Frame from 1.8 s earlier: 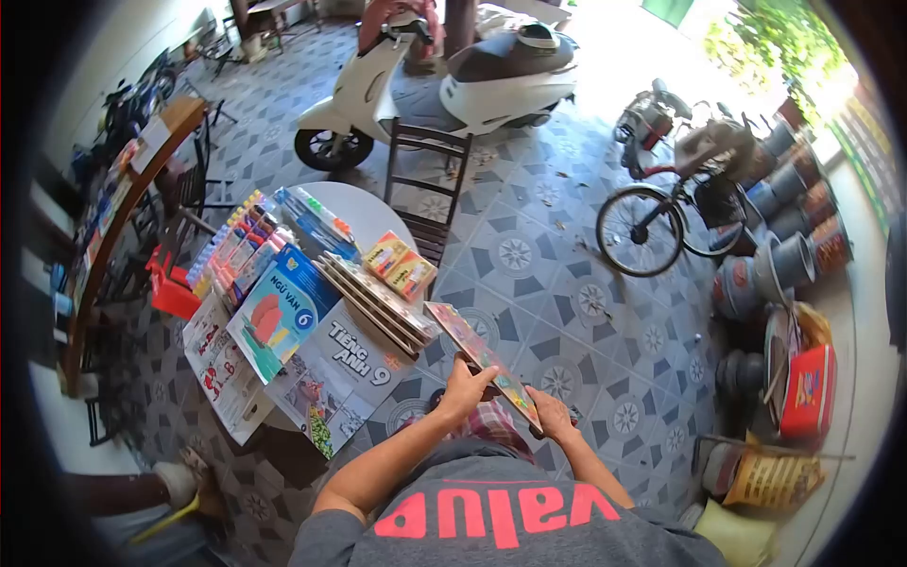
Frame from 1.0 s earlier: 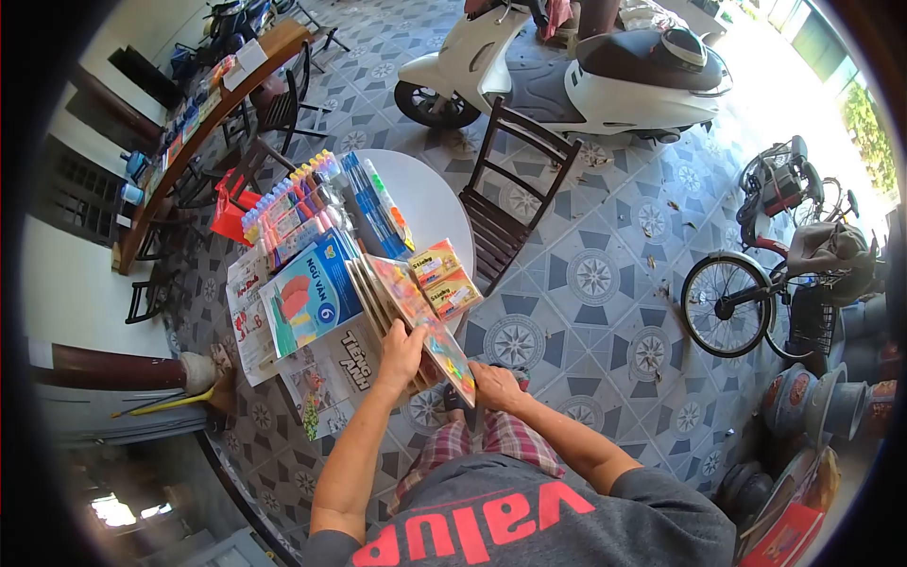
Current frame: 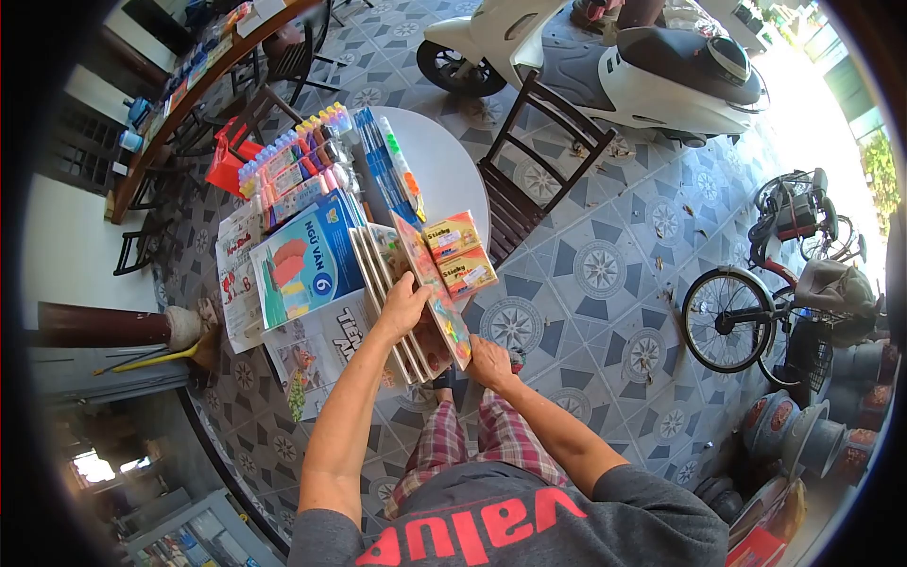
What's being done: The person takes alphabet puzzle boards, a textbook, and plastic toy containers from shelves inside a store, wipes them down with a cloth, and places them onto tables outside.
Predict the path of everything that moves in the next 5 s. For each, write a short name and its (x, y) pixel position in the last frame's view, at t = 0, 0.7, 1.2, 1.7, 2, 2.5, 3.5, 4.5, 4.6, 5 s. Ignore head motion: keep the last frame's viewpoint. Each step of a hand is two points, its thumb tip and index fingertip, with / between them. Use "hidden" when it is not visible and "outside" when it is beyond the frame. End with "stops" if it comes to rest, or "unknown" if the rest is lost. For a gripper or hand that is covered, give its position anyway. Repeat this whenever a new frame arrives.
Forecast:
dark plaid cloth: hidden (509, 351) (515, 347) (511, 267) (514, 276) (381, 458) (197, 424) (126, 463) (126, 469) (119, 484)
left hand: (428, 286)/(424, 281) (426, 293)/(406, 279) (414, 300)/(390, 285) (392, 387)/(364, 362) (374, 441)/(350, 422) (319, 520)/(310, 508) (198, 495)/(201, 495) (122, 466)/(130, 468) (123, 469)/(126, 468) (118, 486)/(121, 486)
right hand: (465, 355)/(475, 346) (469, 345)/(474, 339) (494, 323)/(501, 306) (476, 238)/(477, 235) (489, 239)/(498, 227) (364, 440)/(369, 444) (192, 430)/(197, 420) (123, 460)/(128, 463) (122, 467)/(126, 468) unknown

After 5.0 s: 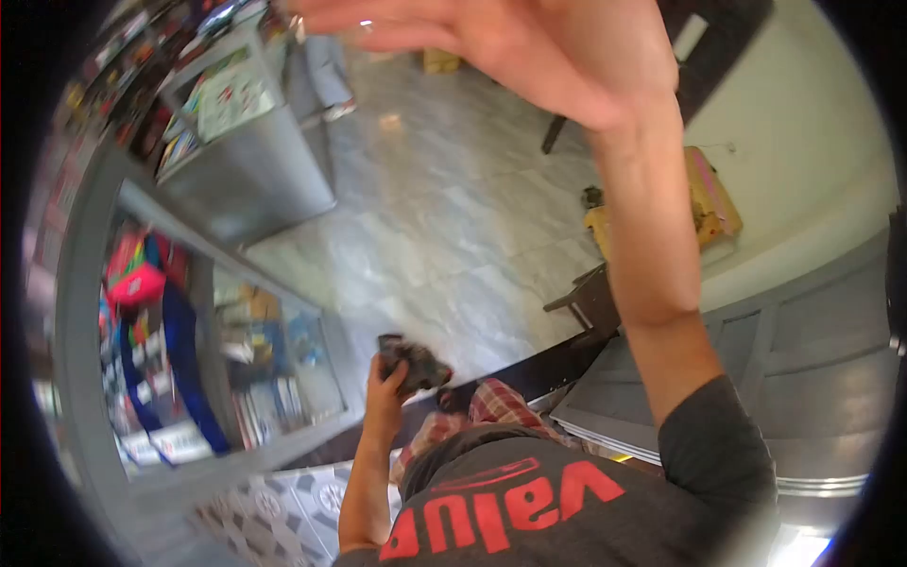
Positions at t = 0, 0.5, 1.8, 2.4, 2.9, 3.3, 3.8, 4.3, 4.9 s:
dark plaid cloth: (411, 364) (343, 222) (147, 201) (102, 227) (100, 211) (91, 180) (102, 151) (131, 113) (154, 84)
left hand: (404, 362)/(399, 351) (335, 214)/(330, 212) (137, 222)/(144, 217) (94, 229)/(98, 236) (88, 207)/(90, 208) (90, 180)/(90, 181) (105, 149)/(104, 147) (125, 117)/(127, 115) (141, 99)/(142, 99)

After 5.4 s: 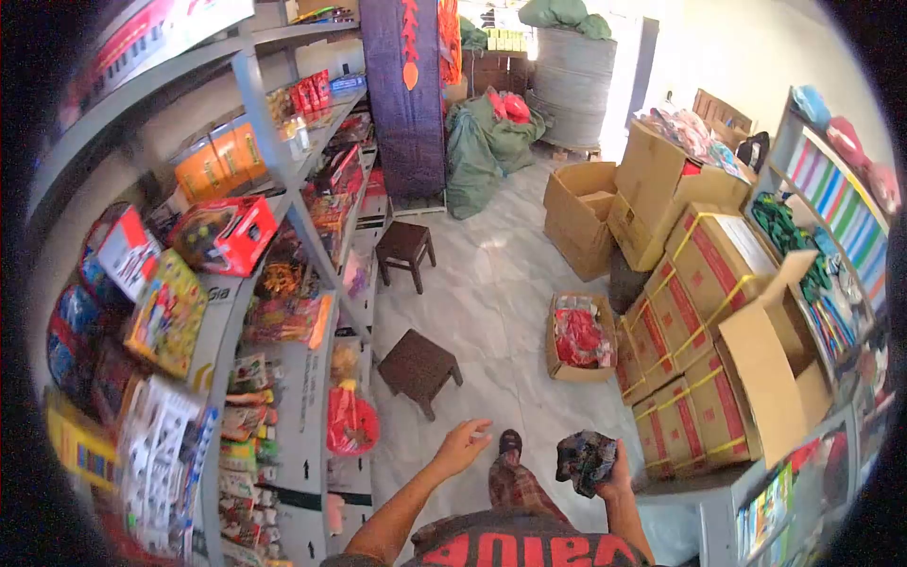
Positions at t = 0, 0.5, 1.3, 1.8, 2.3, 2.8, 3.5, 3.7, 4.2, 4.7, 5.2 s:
wooden alphabet puzzle board: hidden (313, 117) (313, 117) (311, 114) (316, 105) (351, 83) (386, 115) (390, 131) (433, 198) (467, 201) (490, 285)
dark plaid cloth: (585, 461) (557, 239) (445, 151) (409, 130) (399, 125) (362, 61) (366, 95) (397, 121) (426, 151) (432, 182) (500, 214)
left hand: (488, 438)/(488, 422) (473, 295)/(469, 291) (348, 111)/(342, 115) (308, 118)/(297, 128) (312, 116)/(308, 111) (354, 92)/(344, 97) (411, 128)/(398, 137) (420, 145)/(408, 157) (425, 190)/(413, 202) (450, 198)/(436, 215) (506, 272)/(495, 290)
right hand: (621, 435)/(590, 435) (580, 225)/(557, 227) (455, 135)/(441, 143) (413, 118)/(403, 127) (401, 115)/(392, 123) (365, 65)/(358, 60) (366, 98)/(356, 88) (385, 115)/(375, 120) (440, 148)/(424, 153) (439, 182)/(423, 192) (503, 217)/(493, 229)

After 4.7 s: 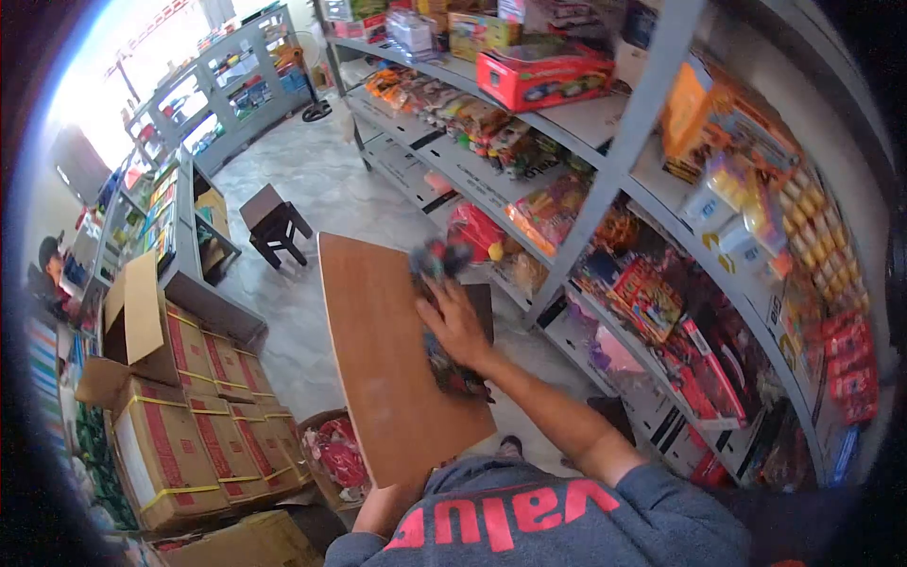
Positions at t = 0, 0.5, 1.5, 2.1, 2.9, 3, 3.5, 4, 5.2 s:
wooden alphabet puzzle board: (400, 357) (313, 267) (263, 118) (253, 80) (244, 72) (239, 70) (227, 65) (209, 67) (135, 137)
dark plaid cloth: (446, 319) (335, 343) (332, 120) (268, 108) (258, 78) (264, 76) (256, 76) (232, 80) (153, 135)
left hand: (441, 363)/(454, 342) (322, 301)/(342, 304) (248, 145)/(256, 145) (244, 101)/(248, 101) (244, 87)/(244, 87) (239, 85)/(239, 84) (225, 79)/(225, 80) (208, 81)/(211, 82) (138, 143)/(138, 149)
right hand: (420, 305)/(428, 273) (327, 335)/(334, 313) (337, 101)/(340, 108) (271, 100)/(274, 105) (261, 77)/(255, 75) (265, 75)/(262, 73) (255, 74)/(255, 76) (229, 78)/(229, 83) (150, 136)/(151, 140)

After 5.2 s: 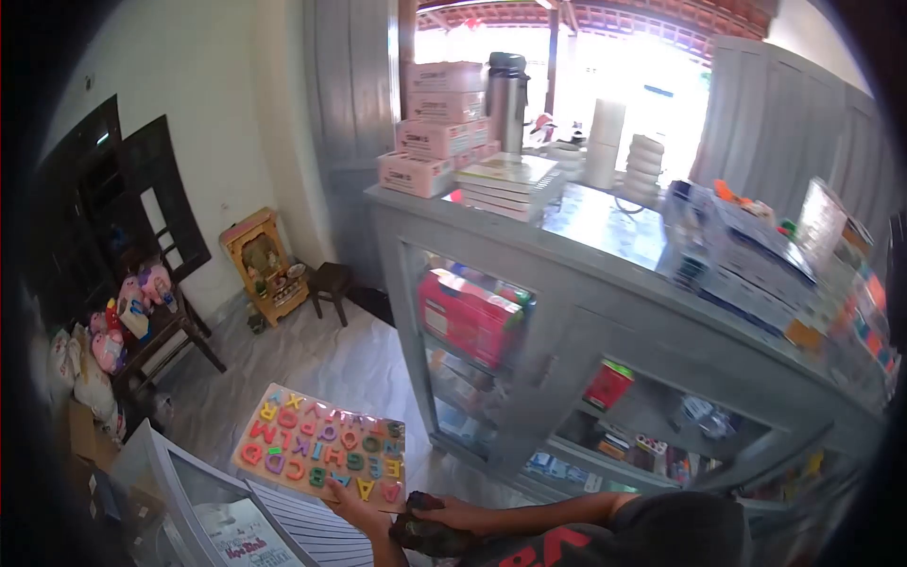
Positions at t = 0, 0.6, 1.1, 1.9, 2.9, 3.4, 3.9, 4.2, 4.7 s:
wooden alphabet puzzle board: (323, 447) (270, 331) (312, 279) (417, 205) (525, 171) (560, 164) (588, 164) (596, 160) (592, 151)
dark plaid cloth: (429, 527) (328, 327) (381, 288) (454, 223) (536, 197) (570, 180) (600, 183) (610, 185) (607, 171)
left hand: (326, 480)/(320, 472) (270, 343)/(263, 343) (306, 286)/(302, 285) (410, 205)/(410, 205) (522, 169)/(521, 173) (557, 162)/(556, 166) (586, 163)/(586, 166) (594, 159)/(594, 162) (593, 151)/(591, 152)
right hand: (412, 512)/(407, 508) (329, 310)/(329, 318) (388, 276)/(391, 277) (469, 216)/(458, 218) (543, 192)/(538, 193) (574, 176)/(570, 177) (603, 180)/(599, 182) (611, 181)/(609, 184) (605, 168)/(604, 169)

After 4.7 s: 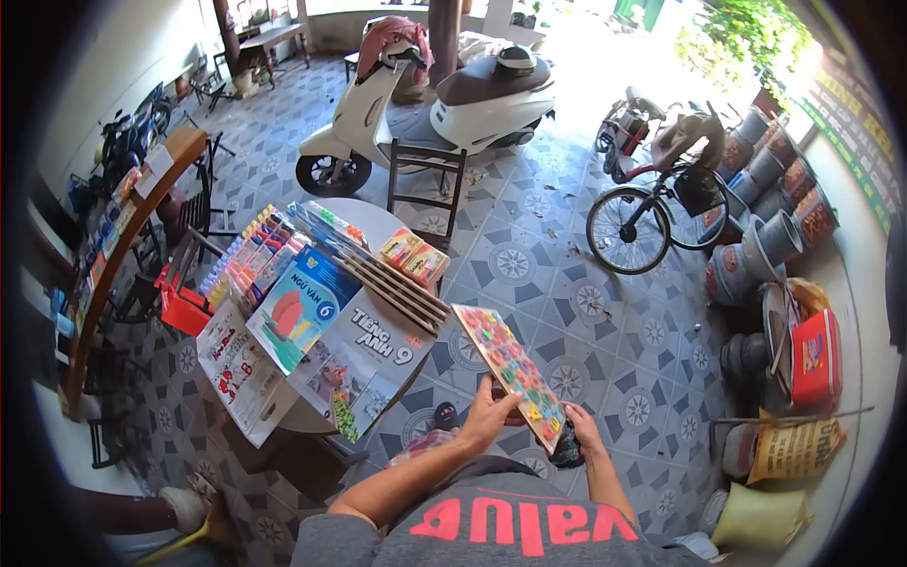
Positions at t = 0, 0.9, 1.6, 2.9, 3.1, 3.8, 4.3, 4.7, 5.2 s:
wooden alphabet puzzle board: (510, 374) (420, 258) (405, 266) stops
dark plaid cloth: (567, 444) (477, 246) (449, 249) (455, 246) (454, 244) (470, 247) (506, 268) (497, 340) (407, 552)
left hand: (519, 394)/(509, 374) (430, 244)/(420, 242) (414, 252)/(405, 251) (417, 255)/(408, 256) (418, 260)/(408, 261) (408, 265)/(381, 252) (408, 268)/(383, 257) (463, 333)/(439, 326) (368, 561)/(369, 552)
right hand: (568, 408)/(561, 403) (449, 224)/(455, 244) (418, 238)/(430, 254) (423, 240)/(432, 251) (423, 238)/(432, 248) (444, 237)/(447, 243) (482, 255)/(486, 264) (479, 329)/(481, 343) (371, 549)/(380, 561)

